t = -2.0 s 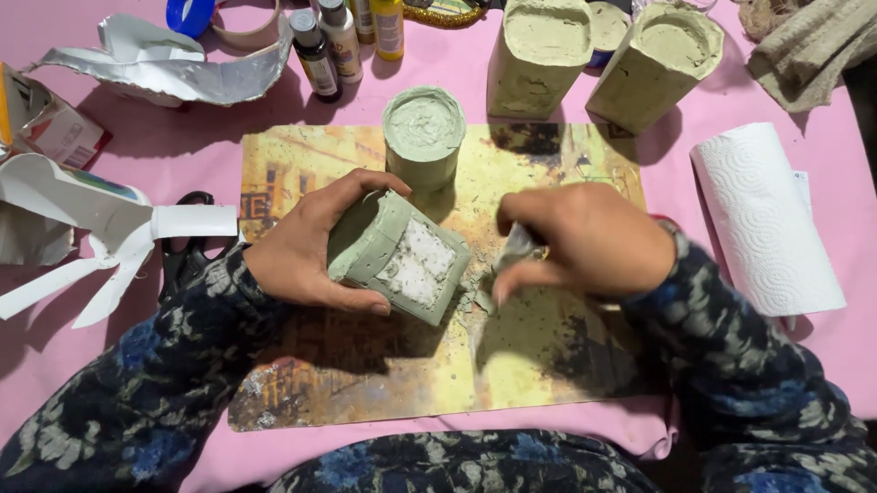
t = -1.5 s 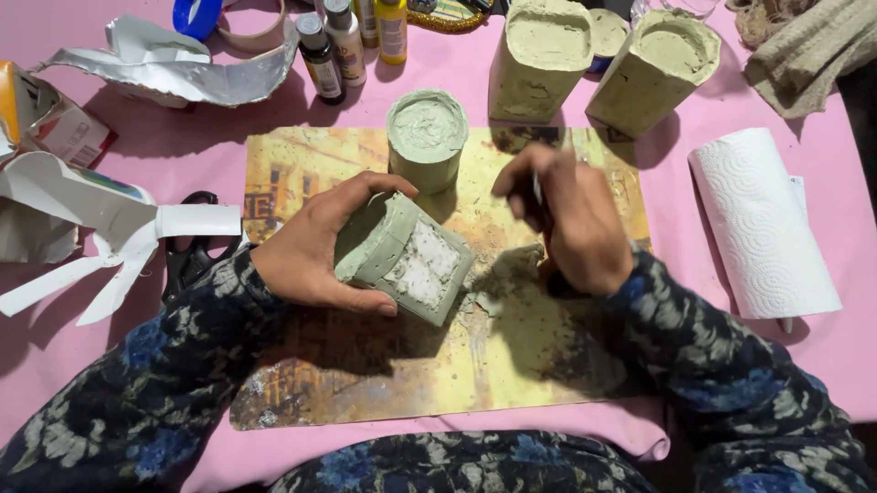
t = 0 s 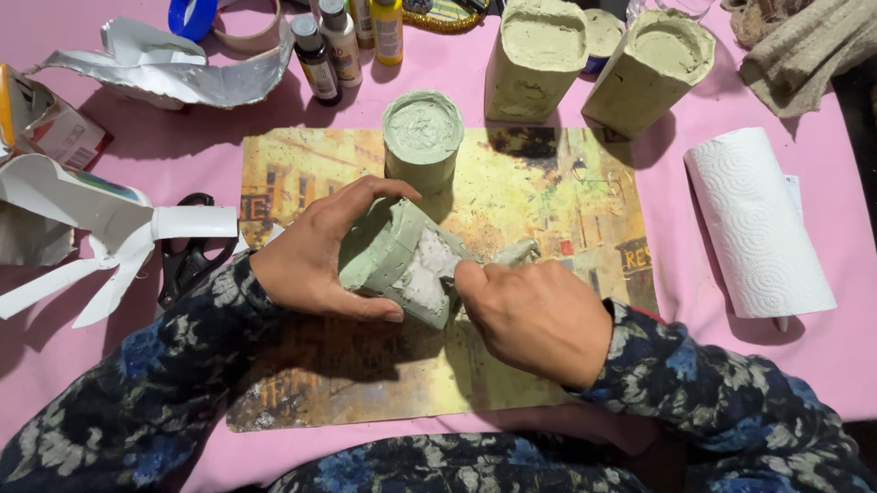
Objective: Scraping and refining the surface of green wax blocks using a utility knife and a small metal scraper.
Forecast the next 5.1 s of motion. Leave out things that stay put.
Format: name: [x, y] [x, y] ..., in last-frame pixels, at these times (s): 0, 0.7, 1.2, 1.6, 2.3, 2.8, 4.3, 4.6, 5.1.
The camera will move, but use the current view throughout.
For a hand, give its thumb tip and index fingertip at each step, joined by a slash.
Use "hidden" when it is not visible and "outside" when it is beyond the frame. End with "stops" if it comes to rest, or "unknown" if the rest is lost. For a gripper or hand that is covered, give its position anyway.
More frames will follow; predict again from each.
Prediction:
red-handled utility knife: [455, 285] [461, 272] [523, 258] [529, 252] [469, 289] [462, 297] [535, 237] [536, 227] [519, 236]
left hand: [395, 313]/[412, 196] [395, 312]/[410, 196] [393, 310]/[410, 193] [392, 309]/[408, 193] [392, 312]/[408, 194] [399, 315]/[414, 197] [405, 335]/[425, 210] [406, 344]/[429, 219] [407, 339]/[429, 217]
right hand: [478, 298]/[489, 287] [466, 281]/[489, 280] [464, 277]/[486, 269] [466, 269]/[491, 263] [464, 306]/[445, 280] [452, 321]/[446, 303] [461, 322]/[417, 298] [456, 311]/[424, 300] [445, 314]/[428, 297]

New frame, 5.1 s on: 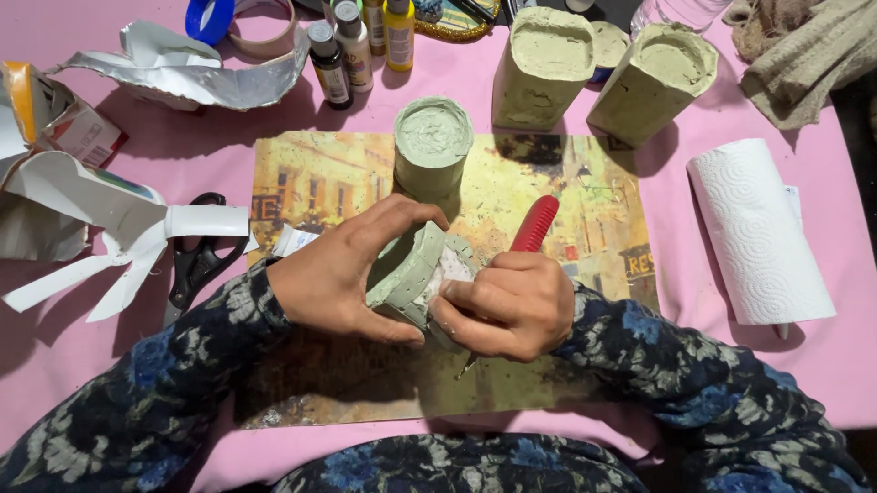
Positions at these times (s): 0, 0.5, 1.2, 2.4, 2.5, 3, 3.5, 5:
red-handled utility knife: [529, 238] [532, 240] [540, 254] [544, 224] [533, 234] [524, 239] [505, 264] [489, 276]
left hand: [417, 338]/[442, 218] [429, 337]/[443, 217] [393, 322]/[413, 204] [411, 347]/[434, 224] [399, 347]/[439, 224] [465, 374]/[407, 207] [432, 357]/[436, 198] [429, 341]/[432, 196]
right hand: [455, 314]/[439, 296] [464, 308]/[449, 285] [476, 288]/[463, 274] [524, 180]/[530, 208] [504, 204]/[522, 237] [502, 212]/[519, 249] [489, 242]/[512, 276] [462, 333]/[464, 287]

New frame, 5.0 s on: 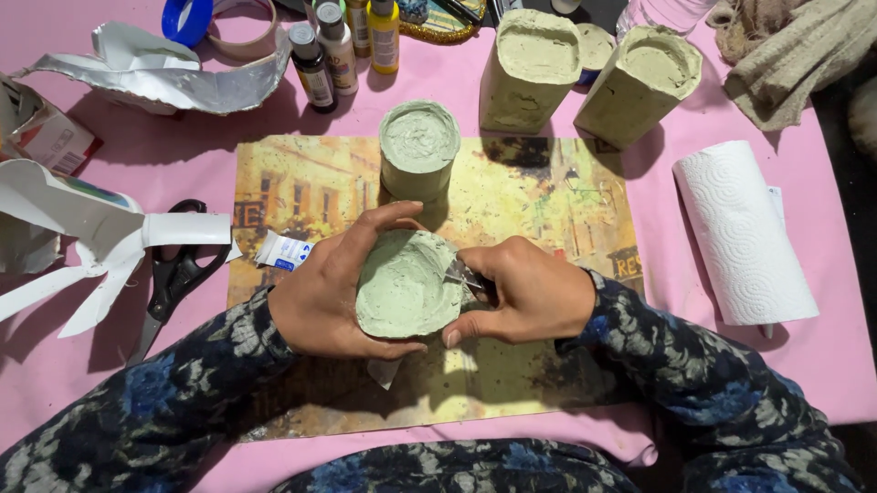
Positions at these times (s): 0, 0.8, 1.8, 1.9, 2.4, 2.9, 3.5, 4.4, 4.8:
red-handled utility knife: [477, 282] [478, 273] [478, 285] [482, 290] [475, 264] [482, 286] [481, 285] [483, 289] [477, 311]
right hand: [450, 341]/[452, 293] [454, 343]/[449, 281] [448, 343]/[450, 290] [449, 343]/[469, 299] [452, 343]/[486, 274] [448, 340]/[472, 294] [446, 343]/[488, 292] [447, 344]/[488, 294] [444, 339]/[479, 315]

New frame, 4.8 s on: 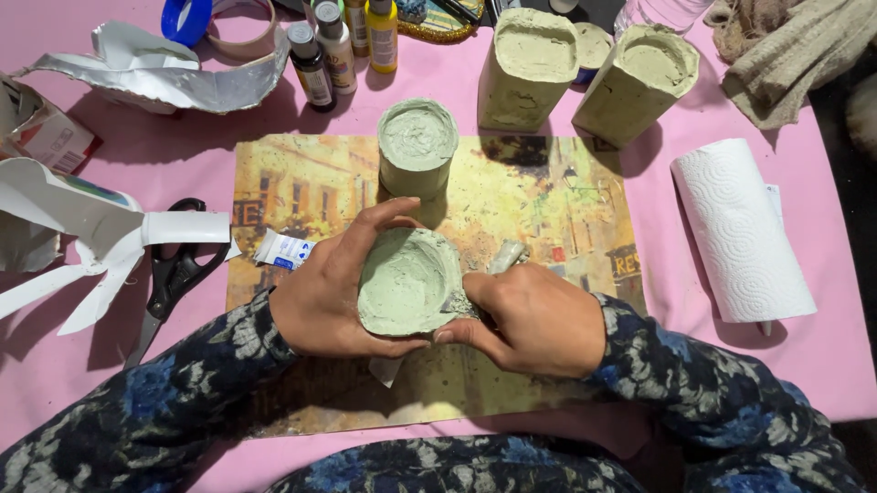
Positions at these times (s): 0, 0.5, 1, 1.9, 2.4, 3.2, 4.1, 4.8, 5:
red-handled utility knife: [474, 310] [484, 271] [494, 284] [487, 254] [487, 266] [484, 252] [487, 260] stops
left hand: [419, 348]/[417, 200] [380, 364]/[409, 178] [402, 353]/[428, 221] [417, 351]/[419, 213] [424, 352]/[416, 214] [421, 359]/[418, 219] [432, 349]/[416, 216] stops
right hand: [441, 338]/[476, 313] [458, 335]/[491, 279] [463, 331]/[482, 290] [460, 340]/[498, 267] [450, 337]/[489, 278] [457, 345]/[495, 266] [451, 348]/[489, 272] [449, 351]/[506, 282] [450, 349]/[492, 278]

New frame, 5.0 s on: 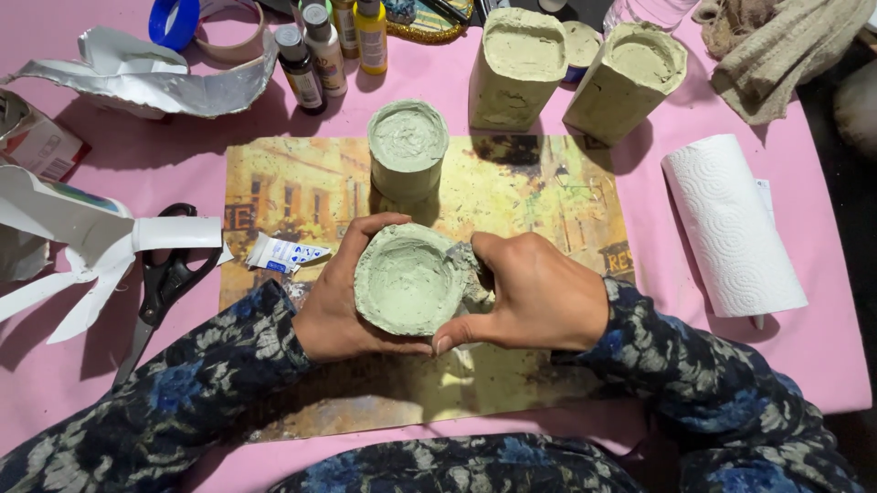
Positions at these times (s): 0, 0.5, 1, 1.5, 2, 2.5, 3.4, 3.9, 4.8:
red-handled utility knife: [478, 267] [479, 280] [471, 297] [478, 277] [473, 295] [460, 317] [474, 273] [468, 281] [479, 240]
left hand: [428, 350]/[404, 219] [428, 347]/[404, 218] [427, 349]/[405, 219] [429, 349]/[406, 217] [430, 350]/[404, 219] [432, 344]/[401, 217] [427, 354]/[399, 225] [423, 353]/[404, 248] [434, 361]/[408, 217]
right hand: [442, 351]/[484, 279] [437, 354]/[489, 288] [432, 344]/[463, 290] [437, 351]/[484, 282] [433, 348]/[461, 289] [433, 340]/[481, 318] [473, 279]/[499, 279] [463, 281]/[483, 294] [467, 350]/[499, 249]

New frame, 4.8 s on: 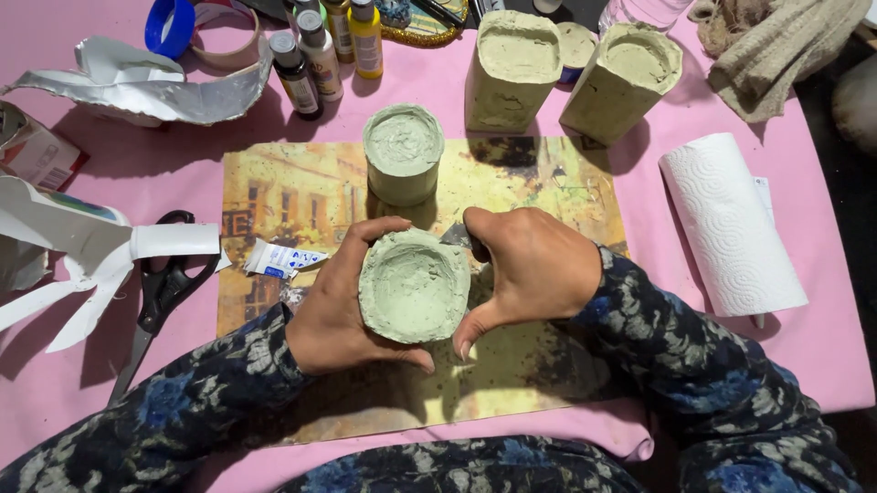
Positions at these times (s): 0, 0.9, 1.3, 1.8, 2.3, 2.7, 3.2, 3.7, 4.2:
red-handled utility knife: [474, 244] [473, 251] [474, 256] [478, 250] [471, 260] [471, 266] [471, 264] stops
left hand: [430, 365]/[402, 221] [428, 358]/[401, 218] [427, 355]/[400, 218] [428, 352]/[398, 216] [428, 354]/[398, 217] [425, 351]/[396, 214] [425, 349]/[393, 214] [429, 349]/[394, 215] [432, 346]/[393, 216]
right hand: [463, 353]/[494, 252] [451, 346]/[492, 262] [447, 346]/[492, 269] [451, 342]/[498, 262] [443, 350]/[485, 271] [437, 345]/[472, 272] [438, 335]/[474, 269] [440, 337]/[479, 268] [440, 337]/[489, 264]

